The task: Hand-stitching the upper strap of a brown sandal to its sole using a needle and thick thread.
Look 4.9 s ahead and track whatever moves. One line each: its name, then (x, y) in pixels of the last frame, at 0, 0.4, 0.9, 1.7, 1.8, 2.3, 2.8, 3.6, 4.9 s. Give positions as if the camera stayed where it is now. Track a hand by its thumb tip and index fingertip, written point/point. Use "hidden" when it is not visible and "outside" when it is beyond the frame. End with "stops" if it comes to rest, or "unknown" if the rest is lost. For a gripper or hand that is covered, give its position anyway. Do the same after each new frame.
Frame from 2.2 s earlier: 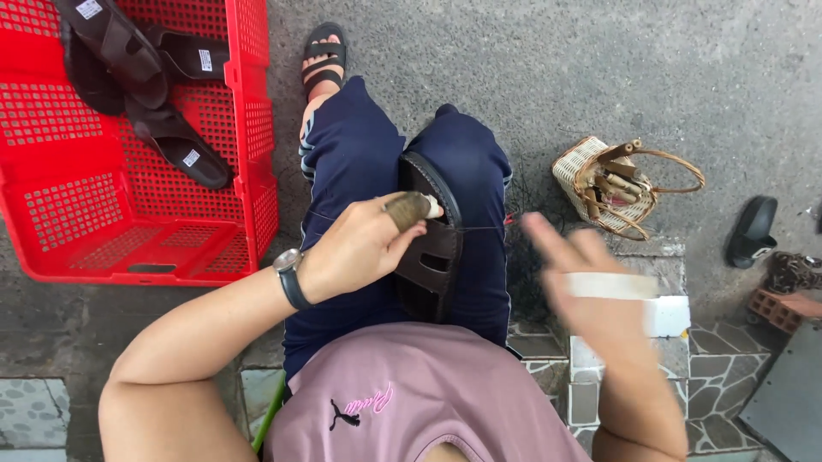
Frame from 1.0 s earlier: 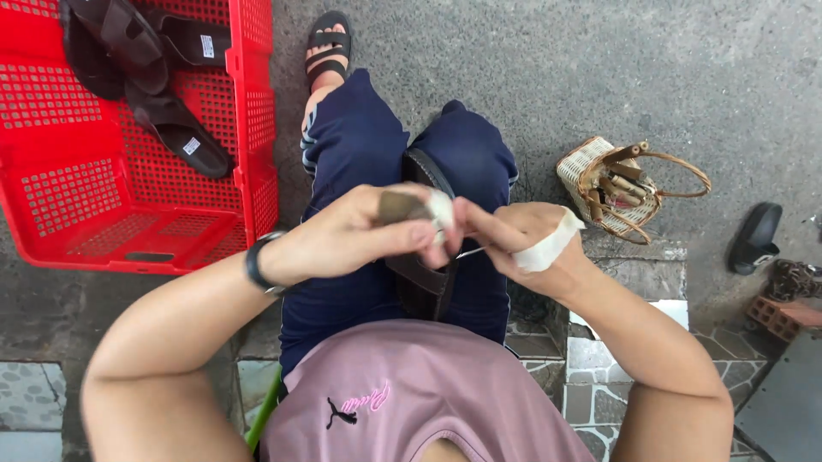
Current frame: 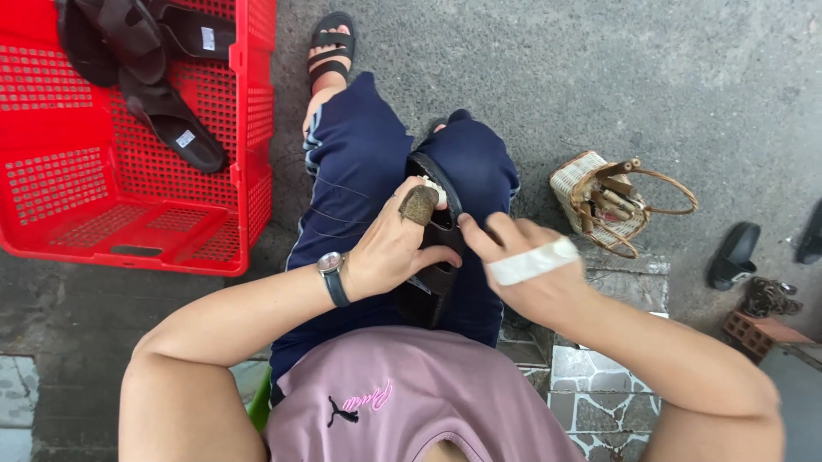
wooden-handled stitching awl: (488, 235) (475, 239) (510, 247) (501, 249) (500, 249) (494, 250) (500, 233) hidden hidden
thick dark thread: hidden hidden hidden (488, 268) (502, 241) (463, 235) (412, 212) (339, 180) (484, 231)
left hand: (462, 261)/(446, 204) (431, 248)/(424, 235) (435, 245)/(435, 203) (368, 242)/(396, 229) (305, 215)/(326, 205) (418, 244)/(399, 246) (440, 220)/(445, 195) (459, 255)/(438, 214) (413, 231)/(434, 227)
right hand: (492, 246)/(461, 223) (470, 250)/(463, 227) (508, 257)/(477, 232) (538, 292)/(534, 289) (608, 265)/(600, 254) (485, 244)/(472, 219) (465, 232)/(450, 209) (501, 233)/(472, 219) (590, 245)/(546, 221)

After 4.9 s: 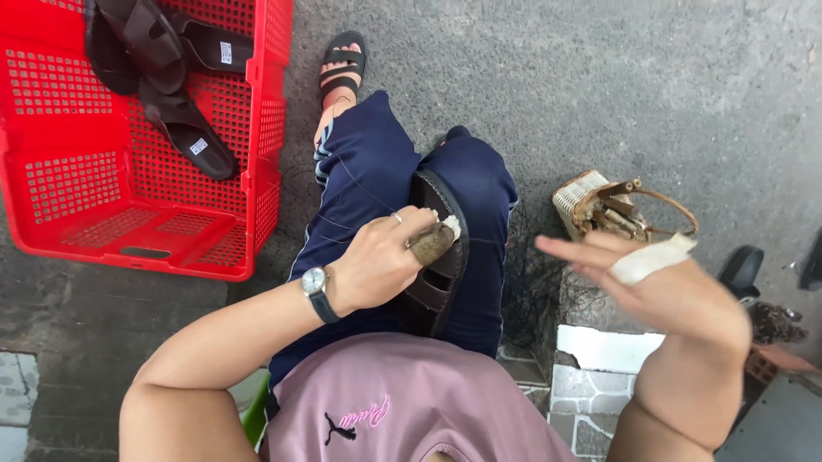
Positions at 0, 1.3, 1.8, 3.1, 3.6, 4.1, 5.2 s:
wooden-handled stitching awl: hidden hidden hidden (509, 233) (512, 230) (517, 228) (482, 230)
thick dark thread: (485, 241) (369, 222) (485, 257) hidden (390, 215) (350, 200) (345, 226)
left hand: (416, 239)/(436, 235) (451, 320)/(448, 302) (429, 232)/(423, 227) (459, 195)/(444, 187) (314, 179)/(324, 148) (458, 255)/(445, 209) (459, 252)/(433, 217)
right hand: (589, 259)/(546, 234) (469, 264)/(460, 267) (675, 304)/(650, 308) (468, 230)/(462, 199) (503, 238)/(470, 221) (518, 242)/(472, 221) (481, 232)/(474, 230)

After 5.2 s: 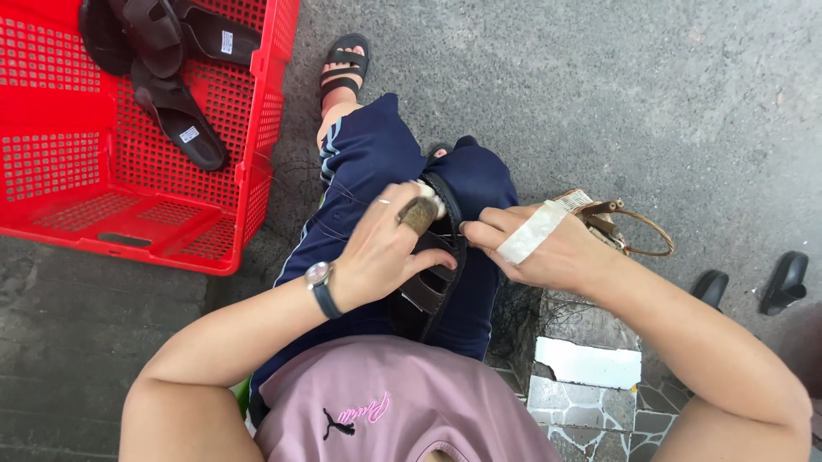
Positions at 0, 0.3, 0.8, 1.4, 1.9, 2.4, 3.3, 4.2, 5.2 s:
dark brown sandal: (433, 254) (435, 252) (443, 252) (440, 253) (438, 255) (443, 255) (416, 260) (400, 258) (390, 252)
wooden-handled stitching awl: (481, 237) (472, 237) (475, 236) (467, 239) (463, 238) (457, 265) (447, 305) (433, 287) (405, 230)
thick dark thread: (349, 223) (347, 230) (350, 232) (348, 235) (345, 231) (486, 244) hidden hidden hidden
left hand: (457, 257)/(434, 221) (440, 261)/(449, 255) (439, 259)/(439, 229) (442, 254)/(439, 223) (438, 245)/(431, 207) (471, 257)/(465, 212) (384, 197)/(388, 199) (394, 255)/(383, 213) (391, 257)/(390, 211)
right hand: (479, 239)/(472, 237) (479, 242)/(465, 232) (490, 249)/(475, 231) (499, 248)/(463, 228) (476, 251)/(463, 229) (565, 266)/(537, 230) (424, 308)/(431, 295) (427, 285)/(422, 269) (429, 246)/(402, 222)

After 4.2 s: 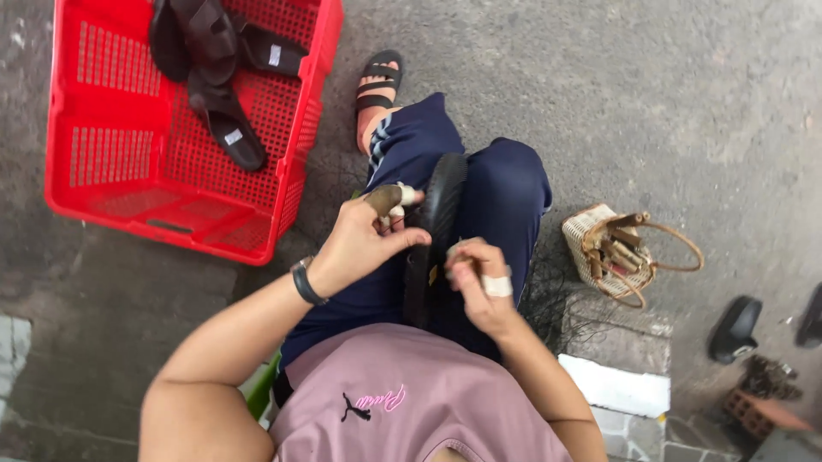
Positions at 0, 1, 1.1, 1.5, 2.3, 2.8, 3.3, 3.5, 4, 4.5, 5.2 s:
dark brown sandal: (434, 237) (427, 228) (427, 227) (427, 227) (437, 243) (425, 236) (422, 232) (421, 230) (430, 229) (440, 235) (456, 242)
wooden-handled stitching awl: (465, 267) (441, 209) (444, 211) (454, 220) (473, 236) hidden hidden hidden (489, 225) (505, 247) (529, 279)
thick dark thread: hidden hidden hidden hidden hidden hidden hidden hidden (455, 216) (476, 221) (476, 221)
left hand: (429, 233)/(421, 193) (428, 231)/(428, 190) (430, 234)/(431, 185) (445, 238)/(432, 207) (398, 236)/(408, 231) (415, 224)/(410, 204) (439, 219)/(429, 200) (440, 220)/(435, 199) (452, 221)/(451, 166) (449, 231)/(450, 165) (489, 251)/(479, 193)
right hand: (459, 264)/(455, 249) (463, 226)/(438, 202) (469, 227)/(444, 198) (473, 224)/(438, 199) (455, 241)/(465, 212) (456, 239)/(449, 214) (460, 238)/(441, 205) (460, 242)/(440, 208) (477, 233)/(482, 199) (791, 333)/(780, 318) (503, 268)/(497, 266)

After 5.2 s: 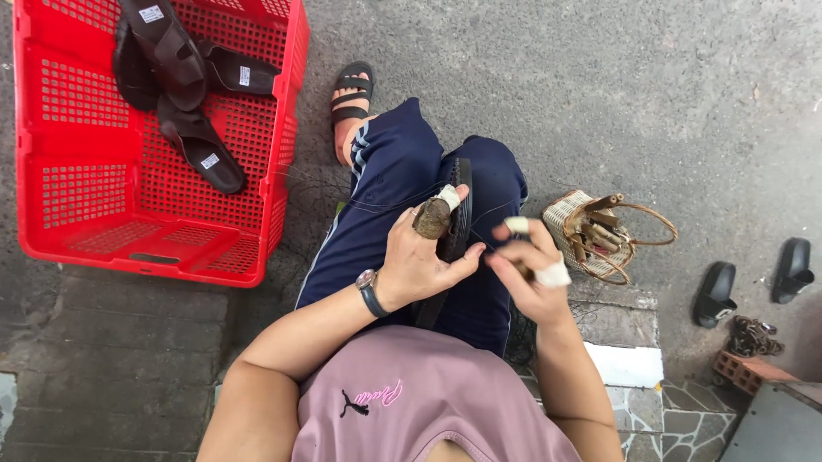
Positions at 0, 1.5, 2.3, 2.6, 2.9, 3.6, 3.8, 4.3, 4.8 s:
dark brown sandal: (450, 239) (455, 235) (457, 233) (544, 252) (531, 254) (447, 252) (444, 251) (438, 252) (443, 243)
wooden-handled stitching awl: (521, 267) (490, 248) (528, 278) (541, 289) (553, 299) (467, 321) (465, 324) (491, 329) (483, 319)
thick dark thread: (466, 217) (466, 217) (466, 217) (466, 217) (466, 217) (404, 236) (393, 240) (370, 247) (393, 208)
left hand: (482, 244)/(467, 189) (479, 238)/(472, 190) (475, 238)/(464, 204) (530, 311)/(524, 298) (467, 343)/(479, 345) (445, 254)/(440, 249) (422, 264)/(420, 255) (132, 210)/(111, 186) (443, 338)/(435, 279)
right hand: (496, 259)/(490, 258) (472, 235)/(469, 220) (573, 254)/(565, 252) (652, 244)/(615, 236) (517, 311)/(551, 261) (430, 327)/(458, 269) (430, 336)/(462, 272) (469, 337)/(484, 299) (481, 324)/(460, 312)

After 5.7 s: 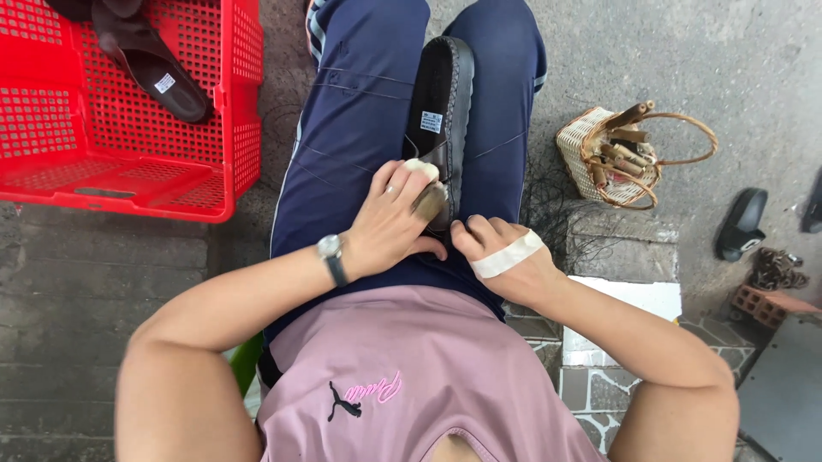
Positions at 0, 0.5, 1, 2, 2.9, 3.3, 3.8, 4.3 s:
dark brown sandal: (439, 139) (436, 159) (437, 155) (438, 158) (437, 167) stops
wooden-handled stitching awl: hidden hidden (461, 236) hidden (535, 276) (506, 270) (503, 259) (500, 249)
thick dark thread: (366, 87) (334, 233) hidden hidden (472, 258) (416, 268) (387, 232) (431, 246)
left hand: (444, 261)/(437, 198) (39, 207)/(25, 187) (424, 250)/(417, 253) (444, 250)/(438, 223) (412, 276)/(410, 261) (409, 278)/(412, 252) (327, 201)/(306, 195) (402, 246)/(388, 233)
right hand: (472, 240)/(453, 225) (464, 251)/(455, 237) (472, 249)/(457, 227) (492, 252)/(462, 229) (508, 278)/(510, 270) (471, 273)/(469, 269) (710, 249)/(681, 236) (465, 254)/(469, 214)

